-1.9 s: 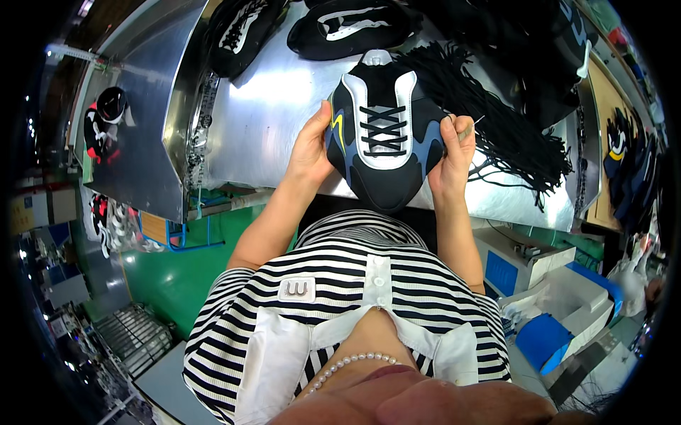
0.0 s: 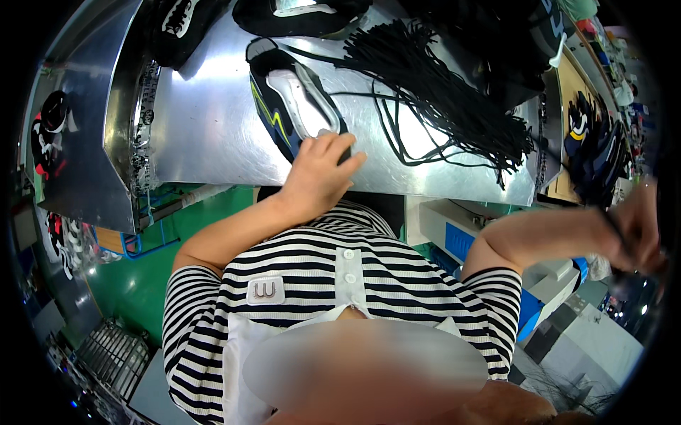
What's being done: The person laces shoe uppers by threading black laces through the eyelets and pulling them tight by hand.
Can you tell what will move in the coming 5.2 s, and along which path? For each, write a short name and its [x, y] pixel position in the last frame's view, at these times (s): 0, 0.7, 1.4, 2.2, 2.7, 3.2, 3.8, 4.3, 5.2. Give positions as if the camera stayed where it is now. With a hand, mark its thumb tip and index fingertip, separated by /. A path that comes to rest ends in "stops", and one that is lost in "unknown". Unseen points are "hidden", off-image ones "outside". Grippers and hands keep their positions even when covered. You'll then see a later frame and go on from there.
black shoe upper with white trim: [298, 106] [308, 102] [298, 130] [317, 108] [311, 113] [298, 138] [307, 102] [305, 72] [310, 117]
black shoelace: hidden [420, 165] [350, 160] [346, 160] [343, 155] [338, 175] [338, 150] [341, 121] [356, 95]
small lacing awl: hidden hidden hidden [366, 121] [364, 126] [385, 105] [405, 85] [399, 85] [386, 84]
left hand: [345, 180]/[360, 157] [281, 120]/[290, 90] [319, 86]/[318, 111] [335, 108]/[342, 109] [331, 119]/[337, 114] [339, 142]/[338, 128] [327, 131]/[321, 116] [308, 89]/[306, 71] [338, 121]/[325, 113]

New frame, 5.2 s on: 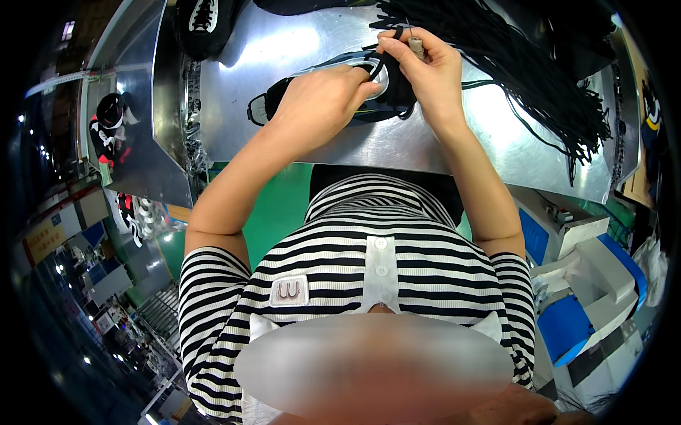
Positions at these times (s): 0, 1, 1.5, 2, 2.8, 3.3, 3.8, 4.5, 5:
black shoe upper with white trim: [346, 90] [351, 91] [351, 90] [354, 89] [332, 99] [322, 84] [334, 97] [350, 104] [344, 89]
black shoelace: [383, 62] [381, 122] [384, 120] [388, 119] [382, 129] [359, 126] [372, 144] [377, 143] [367, 106]
small lacing awl: [416, 46] [396, 103] [394, 103] [397, 102] [414, 82] [425, 68] [432, 78] [443, 86] [448, 84]
left hand: [370, 93]/[358, 85] [371, 83]/[354, 88] [380, 85]/[352, 94] [378, 93]/[364, 91] [342, 121]/[356, 108] [336, 120]/[340, 104] [359, 107]/[360, 114] [354, 101]/[355, 100] [232, 80]/[229, 80]
right hand: [383, 40]/[381, 42] [390, 105]/[397, 98] [389, 105]/[396, 100] [390, 105]/[399, 97] [425, 115]/[440, 99] [387, 82]/[415, 67] [386, 82]/[419, 72] [405, 85]/[429, 81] [419, 75]/[427, 71]

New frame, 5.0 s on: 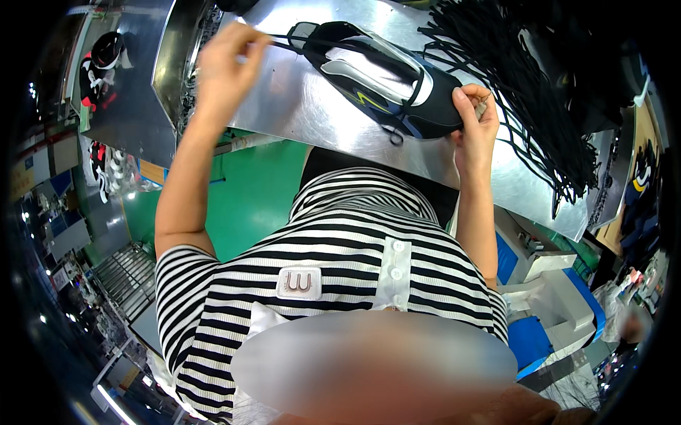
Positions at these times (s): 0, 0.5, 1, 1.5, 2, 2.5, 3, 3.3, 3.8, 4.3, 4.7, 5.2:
black shoe upper with white trim: [378, 83] [380, 80] [366, 75] [370, 88] [373, 90] [372, 89] [372, 88] [375, 89] [368, 76] [378, 80] [381, 75] [385, 73]
black shoelace: [399, 106] [401, 83] [411, 98] [409, 109] [413, 114] [413, 114] [409, 106] [409, 107] [418, 79] [397, 89] [400, 82] [404, 80]
small lacing awl: [479, 108] [466, 95] [439, 81] [424, 86] [431, 98] [420, 96] [417, 78] [415, 68] [432, 59] [441, 60] [410, 110] [411, 106]
left hand: [264, 41]/[260, 39] [337, 84]/[338, 82] [355, 66]/[341, 62] [403, 73]/[387, 97] [400, 90]/[388, 95] [392, 93]/[387, 98] [389, 85]/[380, 102] [395, 92]/[392, 77] [193, 20]/[203, 15] [366, 100]/[364, 91] [375, 90]/[377, 73] [382, 99]/[384, 81]
right hand: [456, 92]/[462, 91] [450, 89]/[465, 81] [414, 75]/[413, 68] [402, 87]/[416, 69] [421, 100]/[430, 88] [419, 103]/[424, 98] [430, 90]/[429, 80] [419, 70]/[416, 58] [429, 63]/[429, 55] [434, 67]/[440, 53] [403, 113]/[407, 102] [403, 111]/[409, 103]

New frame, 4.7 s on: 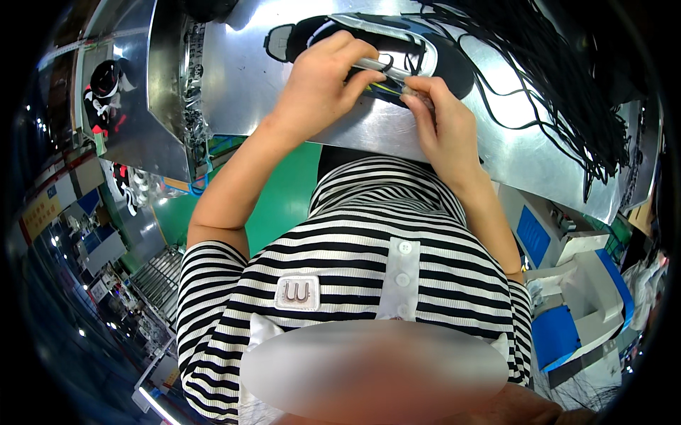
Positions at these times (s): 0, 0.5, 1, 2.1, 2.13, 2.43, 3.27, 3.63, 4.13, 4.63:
black shoe upper with white trim: [378, 58] [382, 56] [377, 81] [381, 100] [381, 100] [382, 96] [384, 90] [380, 82] [388, 87] [387, 79]
black shoelace: [399, 64] [404, 61] [407, 84] [408, 110] [408, 110] [411, 107] [414, 105] [420, 106] [417, 108] [422, 103]
small lacing awl: [415, 93] [417, 89] [463, 98] [422, 71] [423, 70] [431, 70] [433, 68] [436, 64] [438, 77] [431, 87]
left hand: [373, 76]/[372, 56] [383, 84]/[382, 65] [378, 108]/[378, 100] [407, 90]/[378, 60] [408, 91]/[379, 60] [393, 87]/[378, 56] [402, 76]/[379, 52] [408, 94]/[385, 52] [407, 90]/[396, 56] [404, 86]/[390, 52]
right hand: [408, 98]/[411, 85] [408, 96]/[414, 86] [434, 105]/[435, 94] [404, 80]/[395, 68] [405, 80]/[396, 69] [421, 75]/[416, 61] [415, 68]/[418, 53] [412, 73]/[414, 53] [423, 79]/[432, 60] [426, 92]/[429, 86]

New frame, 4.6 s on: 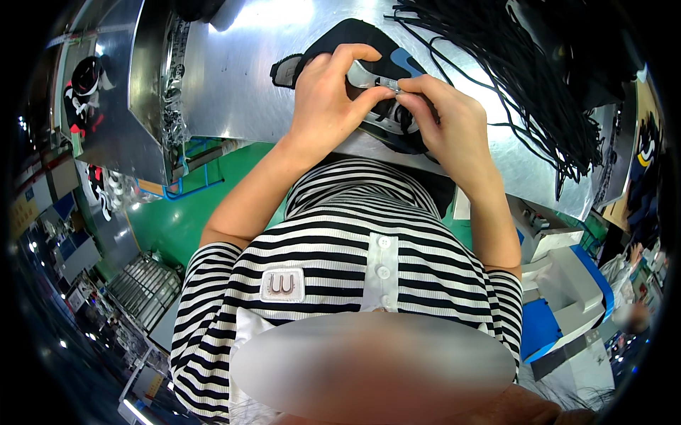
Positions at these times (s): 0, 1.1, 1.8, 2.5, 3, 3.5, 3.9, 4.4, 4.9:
black shoe upper with white trim: [367, 85] [377, 93] [393, 93] [389, 31] [415, 40] [386, 72] [386, 73] [391, 72] [397, 73]
black shoelace: [400, 108] [402, 108] [419, 101] [420, 37] [448, 97] [424, 73] [426, 73] [421, 80] [422, 84]
small lacing awl: [409, 93] [413, 62] [450, 117] hidden hidden [454, 100] [461, 83] [435, 116] [435, 118]
left hand: [383, 92]/[371, 60] [380, 96]/[389, 62] [393, 132]/[401, 104] [393, 51]/[395, 37] [408, 78]/[420, 65] [395, 82]/[392, 69] [407, 101]/[397, 79] [409, 98]/[392, 78] [409, 106]/[397, 92]
right hand: [403, 98]/[407, 92] [411, 64]/[413, 53] [429, 132]/[448, 121] [418, 131]/[420, 120] [465, 104]/[422, 110] [426, 93]/[422, 91] [435, 67]/[438, 60] [424, 112]/[434, 106] [423, 114]/[433, 114]

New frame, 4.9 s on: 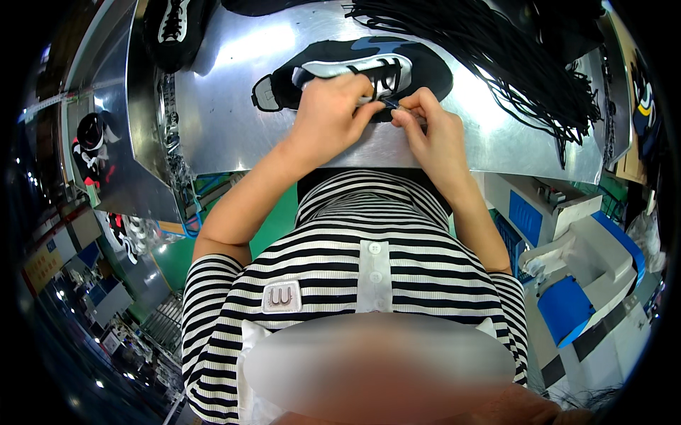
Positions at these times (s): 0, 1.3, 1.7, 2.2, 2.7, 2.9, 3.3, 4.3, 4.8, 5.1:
black shoe upper with white trim: [360, 79] [358, 100] [348, 101] [343, 90] [342, 92] [343, 91] [341, 88] [348, 95] [359, 96] [359, 93]
black shoelace: [386, 83] [401, 88] [380, 99] [370, 87] [371, 97] [371, 95] [368, 92] [376, 99] [364, 85] [363, 80]
small lacing awl: [409, 113] [537, 13] [418, 79] [398, 57] [394, 81] [394, 87] [390, 86] [404, 66] [392, 82] [384, 92]
left hand: [379, 108]/[364, 97] [362, 120]/[361, 113] [360, 95]/[344, 57] [366, 85]/[340, 66] [364, 91]/[350, 75] [362, 89]/[349, 73] [352, 88]/[342, 69] [355, 100]/[354, 61] [351, 77]/[358, 66] [346, 62]/[357, 60]
right hand: [396, 112]/[406, 109] [493, 1]/outside [388, 88]/[386, 82] [370, 68]/[368, 66] [389, 88]/[392, 73] [388, 94]/[392, 86] [383, 91]/[385, 80] [389, 65]/[392, 54] [373, 90]/[363, 74] [374, 88]/[370, 74]

